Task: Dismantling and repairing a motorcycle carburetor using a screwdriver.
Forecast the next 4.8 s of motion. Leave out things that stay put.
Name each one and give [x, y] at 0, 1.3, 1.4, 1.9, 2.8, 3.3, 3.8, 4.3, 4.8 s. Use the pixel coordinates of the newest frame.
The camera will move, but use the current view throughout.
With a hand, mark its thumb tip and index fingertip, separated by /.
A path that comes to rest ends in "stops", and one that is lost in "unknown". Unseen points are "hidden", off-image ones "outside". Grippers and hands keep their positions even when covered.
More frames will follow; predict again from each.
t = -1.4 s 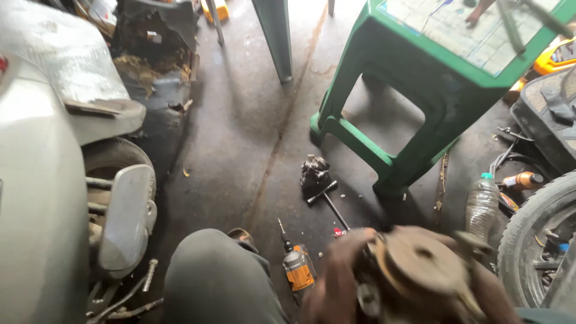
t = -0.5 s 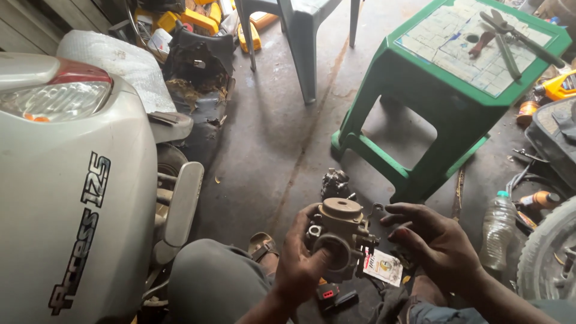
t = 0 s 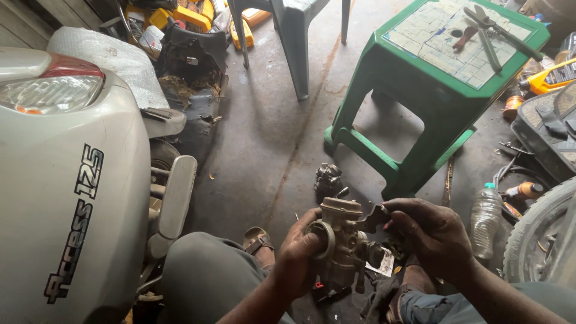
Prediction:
metal carburetor with round cap: [342, 241] [334, 239] [336, 240] [336, 249] [334, 260] [339, 248] [337, 244] [334, 235] [334, 237]
left hand: [319, 234]/[339, 214] [304, 234]/[333, 207] [306, 235]/[333, 206] [310, 244]/[329, 209] [319, 238]/[351, 219] [314, 248]/[333, 215] [314, 245]/[332, 214] [315, 243]/[324, 208] [343, 252]/[299, 206]
right hand: [397, 219]/[385, 208] [372, 277]/[374, 232] [371, 275]/[374, 233] [376, 289]/[380, 253] [377, 306]/[384, 268] [376, 289]/[356, 266] [367, 279]/[372, 242] [372, 258]/[380, 222] [377, 244]/[370, 217]

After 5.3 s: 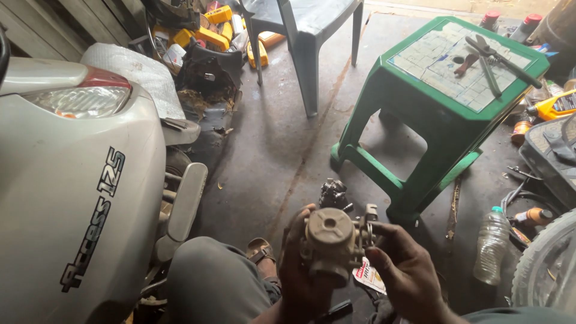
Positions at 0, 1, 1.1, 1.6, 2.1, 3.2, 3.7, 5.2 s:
metal carburetor with round cap: [333, 243] [349, 232] [347, 233] [348, 233] [350, 229] [340, 231] [342, 238] [332, 198]
left hand: [329, 252]/[303, 212] [336, 233]/[327, 206] [336, 232]/[327, 205] [339, 234]/[325, 205] [336, 228]/[327, 203] [326, 242]/[328, 207] [325, 246]/[326, 206] [318, 207]/[320, 180]
right hand: [374, 251]/[370, 231] [373, 244]/[381, 232] [372, 246]/[382, 229] [375, 242]/[383, 227] [372, 237]/[385, 230] [375, 255]/[383, 239] [365, 254]/[382, 241] [383, 280]/[391, 275]

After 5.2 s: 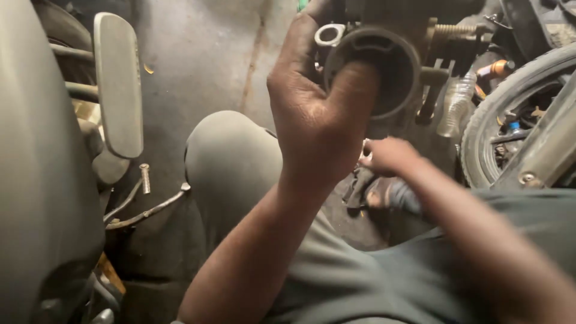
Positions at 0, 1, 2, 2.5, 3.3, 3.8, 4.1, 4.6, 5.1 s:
metal carburetor with round cap: [387, 50] [360, 47] [264, 42] [272, 36] [242, 28] [240, 26] [233, 20] [312, 54] [357, 83]
black-handled screwdriver: hidden hidden [314, 129] [318, 118] [318, 109] [320, 110] [323, 103] [349, 138] [366, 164]
left hand: [360, 70]/[354, 13] [319, 41]/[328, 12] [230, 58]/[271, 41] [224, 44]/[262, 26] [208, 42]/[251, 32] [203, 41]/[251, 30] [196, 35]/[248, 17] [270, 61]/[299, 40] [305, 75]/[333, 40]
right hand: [360, 164]/[366, 157] [342, 181]/[345, 180] [336, 129]/[328, 119] unknown

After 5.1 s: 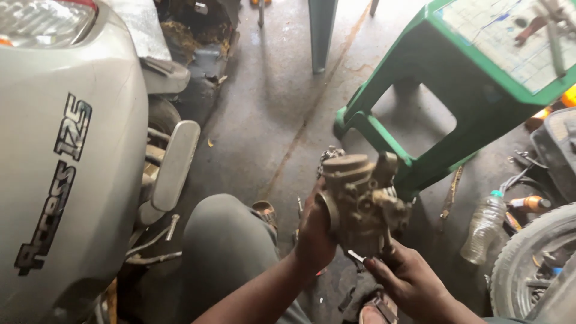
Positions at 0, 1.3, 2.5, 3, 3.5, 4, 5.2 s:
metal carburetor with round cap: [356, 202] [389, 229] [388, 227] [386, 224] stops
black-handled screwdriver: [373, 265] [479, 289] [468, 294] [473, 281] [467, 273] [474, 305] [444, 271]
left hand: [317, 191]/[344, 168] [369, 216]/[382, 194] [382, 228]/[379, 195] [383, 224]/[375, 192] [380, 221]/[372, 190] stops
right hand: [369, 264]/[366, 253] [468, 288]/[464, 268] [457, 283]/[452, 264] [452, 272]/[452, 243] [435, 271]/[450, 252] [500, 306]/[481, 289] [453, 299]/[459, 277]

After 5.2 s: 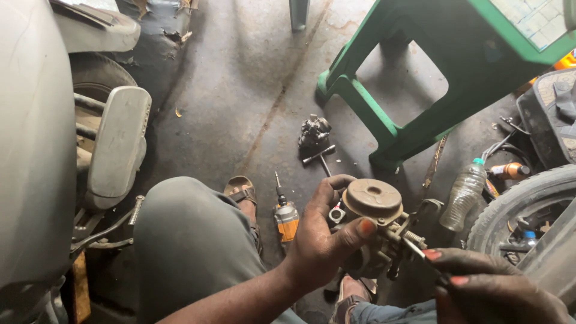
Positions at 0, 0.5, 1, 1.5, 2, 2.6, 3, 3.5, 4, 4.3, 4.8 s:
black-handled screwdriver: [436, 270] [432, 268] [435, 272] [436, 271] [492, 274] [448, 286] [450, 299] [402, 291] [394, 283] [417, 299] [430, 296]
left hand: [369, 229]/[359, 184] [370, 231]/[361, 185] [373, 230]/[362, 188] [372, 228]/[363, 187] [360, 221]/[354, 181] [358, 214]/[352, 178] [352, 206]/[367, 186] [353, 194]/[365, 186] [360, 197]/[366, 191] [360, 197]/[367, 196] [363, 200]/[368, 200]
right hand: [445, 300]/[454, 279] [460, 312]/[449, 288] [442, 298]/[447, 276] [439, 294]/[449, 272] [503, 265]/[480, 252] [443, 300]/[442, 265] [437, 301]/[439, 274] [398, 296]/[397, 285] [397, 295]/[391, 279] [402, 302]/[394, 275] [402, 289]/[400, 267]

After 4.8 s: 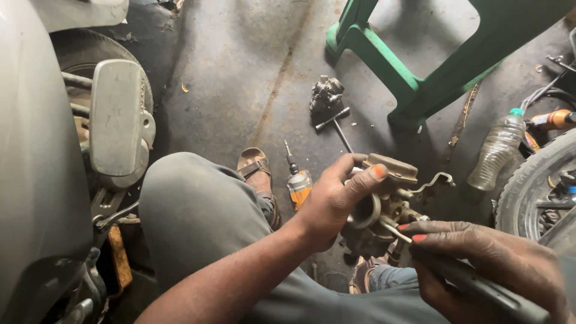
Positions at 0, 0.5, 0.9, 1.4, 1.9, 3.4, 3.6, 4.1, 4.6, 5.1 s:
black-handled screwdriver: [450, 269] [445, 273] [433, 274] [438, 274] [445, 276] [463, 276] [458, 276] [462, 271] [449, 273] [455, 263]
left hand: [375, 169]/[382, 169] [374, 167]/[383, 169] [369, 162]/[382, 165] [372, 166]/[381, 166] [374, 171]/[379, 164] [362, 163]/[381, 154] [365, 165]/[383, 154] [366, 160]/[385, 159] stops
right hand: [419, 262]/[417, 239] [414, 265]/[413, 245] [412, 268]/[411, 247] [409, 268]/[412, 248] [413, 265]/[416, 240] [466, 273]/[440, 258] [456, 264]/[434, 255] [460, 264]/[442, 258] [456, 251]/[435, 247] [453, 248]/[420, 251]

